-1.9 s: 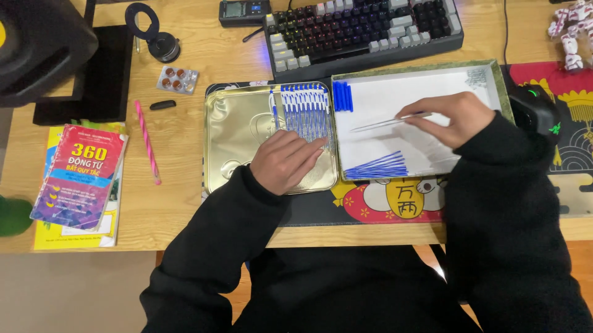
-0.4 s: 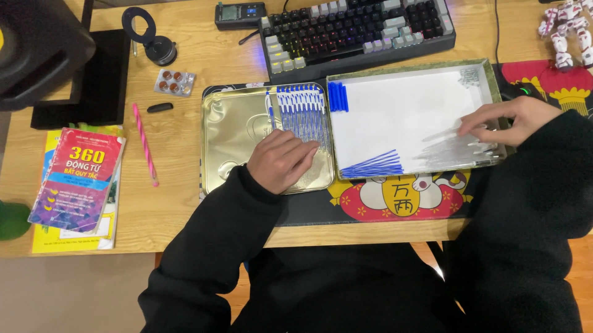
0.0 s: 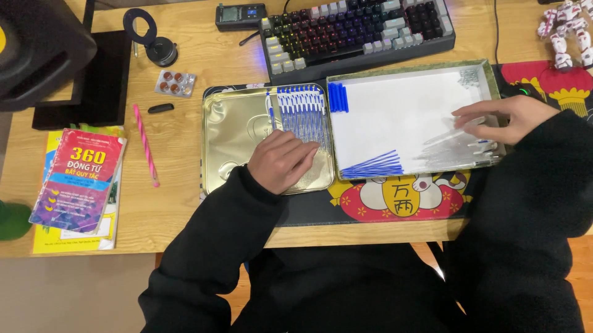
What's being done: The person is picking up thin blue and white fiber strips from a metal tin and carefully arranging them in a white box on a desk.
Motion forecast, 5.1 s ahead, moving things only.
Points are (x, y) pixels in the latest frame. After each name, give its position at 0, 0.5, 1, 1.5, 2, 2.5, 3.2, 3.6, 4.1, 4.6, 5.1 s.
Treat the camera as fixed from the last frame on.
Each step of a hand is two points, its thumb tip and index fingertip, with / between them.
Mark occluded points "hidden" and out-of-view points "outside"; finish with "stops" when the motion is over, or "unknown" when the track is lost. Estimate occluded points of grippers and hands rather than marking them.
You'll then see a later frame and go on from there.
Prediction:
clear pen with white clip: (272, 117) (272, 117) (271, 121) (272, 122) (255, 122) (301, 127) (319, 142) (322, 146) (321, 143) (323, 145) (334, 155)
blue pen plunger: (268, 93) (268, 93) (267, 94) (268, 94) (251, 96) (315, 94) hidden hidden hidden (336, 114) (358, 130)
left hand: (314, 150)/(316, 146) (310, 146)/(313, 144) (274, 124)/(273, 107) (275, 126)/(264, 119) (257, 130)/(250, 119) (301, 140)/(304, 108) (319, 152)/(325, 123) (322, 154)/(328, 126) (321, 153)/(327, 125) (321, 155)/(330, 126) (327, 165)/(343, 142)
right hand: (466, 130)/(454, 115) (464, 124)/(459, 106) (461, 122)/(460, 98) (463, 121)/(461, 93) (466, 112)/(463, 81) (382, 149)/(380, 148) (326, 178)/(333, 184) (324, 172)/(335, 176) (325, 178)/(338, 183) (326, 175)/(345, 193) (354, 132)/(363, 160)

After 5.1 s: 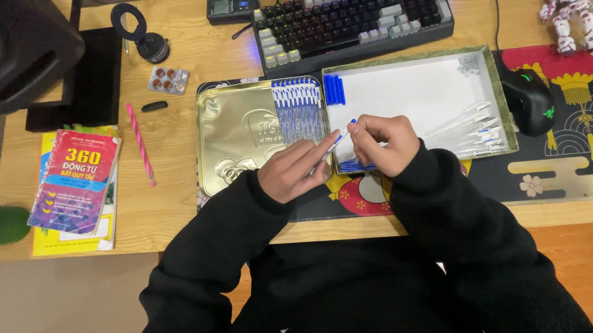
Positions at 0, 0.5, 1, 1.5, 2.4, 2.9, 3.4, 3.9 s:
clear pen with white clip: (329, 149) (323, 157) (312, 156) (310, 156) (316, 159) stops
blue pen plunger: (353, 122) (366, 98) (376, 80) (347, 97) (341, 89) stops
right hand: (349, 125)/(359, 153) (347, 129)/(358, 157) (382, 82)/(387, 86) (344, 120)/(354, 101) (345, 101)/(343, 93) (340, 108)/(346, 93) stops

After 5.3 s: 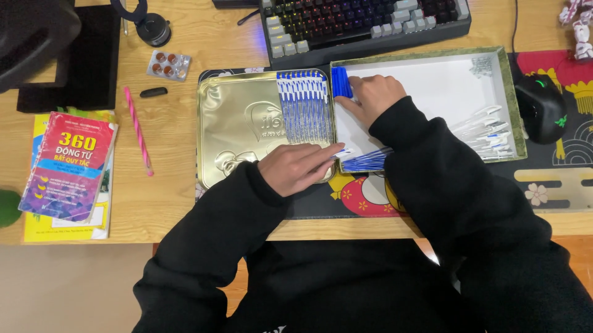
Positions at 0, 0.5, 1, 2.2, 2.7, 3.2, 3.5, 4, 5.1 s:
clear pen with white clip: (322, 160) (324, 160) (311, 139) (303, 122) (308, 130) (311, 131) (310, 131) (311, 132) (326, 145)
blue ink refill: hidden hidden hidden (368, 125) (366, 150) (366, 148) (367, 160) (367, 159) hidden
left hand: (329, 164)/(344, 146) (329, 165)/(344, 148) (316, 143)/(330, 131) (301, 124)/(313, 113) (309, 132)/(322, 122) (310, 133)/(323, 123) (310, 133)/(323, 124) (311, 135)/(324, 125) (325, 140)/(340, 137)
right hand: (342, 99)/(353, 83) (350, 104)/(359, 83) (368, 122)/(361, 101) (394, 126)/(390, 122) (385, 155)/(382, 151) (374, 150)/(373, 144) (377, 159)/(375, 154) (369, 159)/(367, 154) (356, 145)/(351, 139)

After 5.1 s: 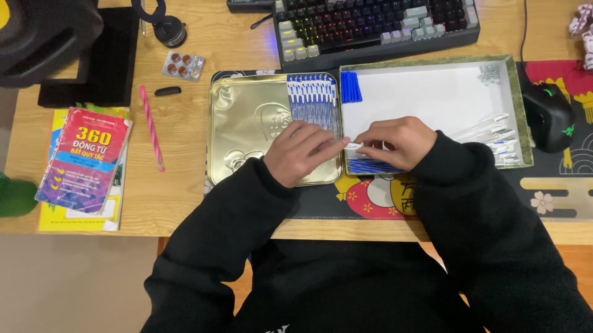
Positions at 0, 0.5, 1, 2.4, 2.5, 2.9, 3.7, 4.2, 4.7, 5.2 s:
clear pen with white clip: (334, 147) (337, 152) (338, 153) (357, 154) (361, 152) (393, 144) (470, 133) stops
left hand: (333, 142)/(347, 139) (340, 149)/(350, 146) (339, 148)/(348, 145) (341, 161)/(347, 135) (341, 161)/(347, 128) (330, 148)/(333, 117) (322, 141)/(334, 114) (320, 133)/(333, 111) (305, 126)/(317, 115) (306, 126)/(316, 117)
right hand: (362, 148)/(358, 142) (365, 151)/(360, 146) (368, 150)/(364, 146) (362, 160)/(352, 148) (352, 161)/(344, 155) (417, 142)/(405, 129) (501, 142)/(485, 138) (495, 133)/(486, 133) (465, 118)/(457, 107) (465, 110)/(462, 93)

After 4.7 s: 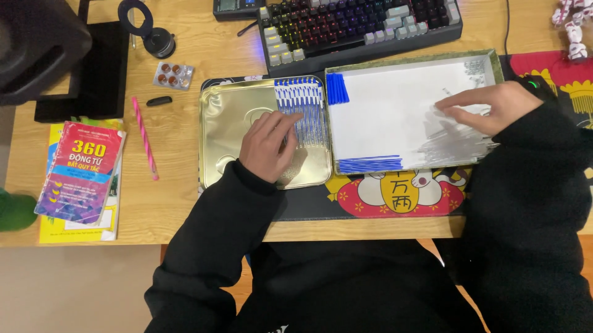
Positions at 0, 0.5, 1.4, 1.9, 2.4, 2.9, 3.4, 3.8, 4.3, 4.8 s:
small metal spring: (446, 93) (448, 89) (459, 79) hidden hidden hidden hidden hidden hidden hidden
clear pen with white clip: (279, 110) (279, 110) (279, 110) (279, 110) (279, 110) (279, 110) (279, 110) (279, 114) (274, 116) (258, 117)
blue pen plunger: hidden hidden hidden hidden hidden hidden (277, 85) (276, 85) (271, 86) (253, 89)
left hand: (290, 129)/(301, 117) (291, 128)/(301, 120) (290, 130)/(299, 120) (290, 130)/(299, 120) (287, 130)/(295, 119) (285, 128)/(292, 119) (275, 124)/(273, 111) (279, 127)/(281, 112) (280, 126)/(274, 108) (265, 125)/(263, 116)
right hand: (448, 114)/(441, 103) (450, 105)/(447, 88) (457, 96)/(457, 87) (493, 74)/(500, 87) (479, 86)/(480, 91) (479, 87)/(480, 101) (485, 79)/(486, 81) (481, 81)/(483, 79) (481, 81)/(482, 81) (478, 83)/(485, 86)

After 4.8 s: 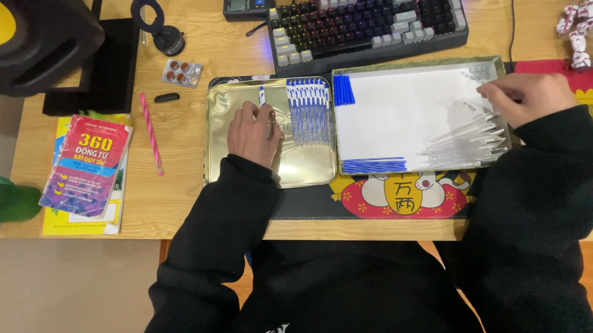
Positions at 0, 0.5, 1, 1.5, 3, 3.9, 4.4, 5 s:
clear pen with white clip: (265, 116) (264, 114) (262, 115) (263, 116) (336, 120) (343, 137) (340, 131) (332, 135)
blue pen plunger: (261, 88) (262, 87) (262, 89) (270, 92) (359, 100) (373, 116) (381, 125) (408, 96)
left hand: (272, 123)/(270, 114) (271, 123)/(268, 113) (270, 123)/(269, 111) (263, 127)/(257, 102) (334, 127)/(345, 107) (340, 139)/(357, 126) (329, 136)/(354, 124) (316, 133)/(341, 123)
right hand: (483, 88)/(490, 91) (461, 113)/(469, 106) (494, 65)/(499, 65) (490, 66)/(495, 78) (338, 157)/(338, 153) (368, 113)/(379, 152) (384, 110)/(394, 144) (423, 86)/(414, 111)

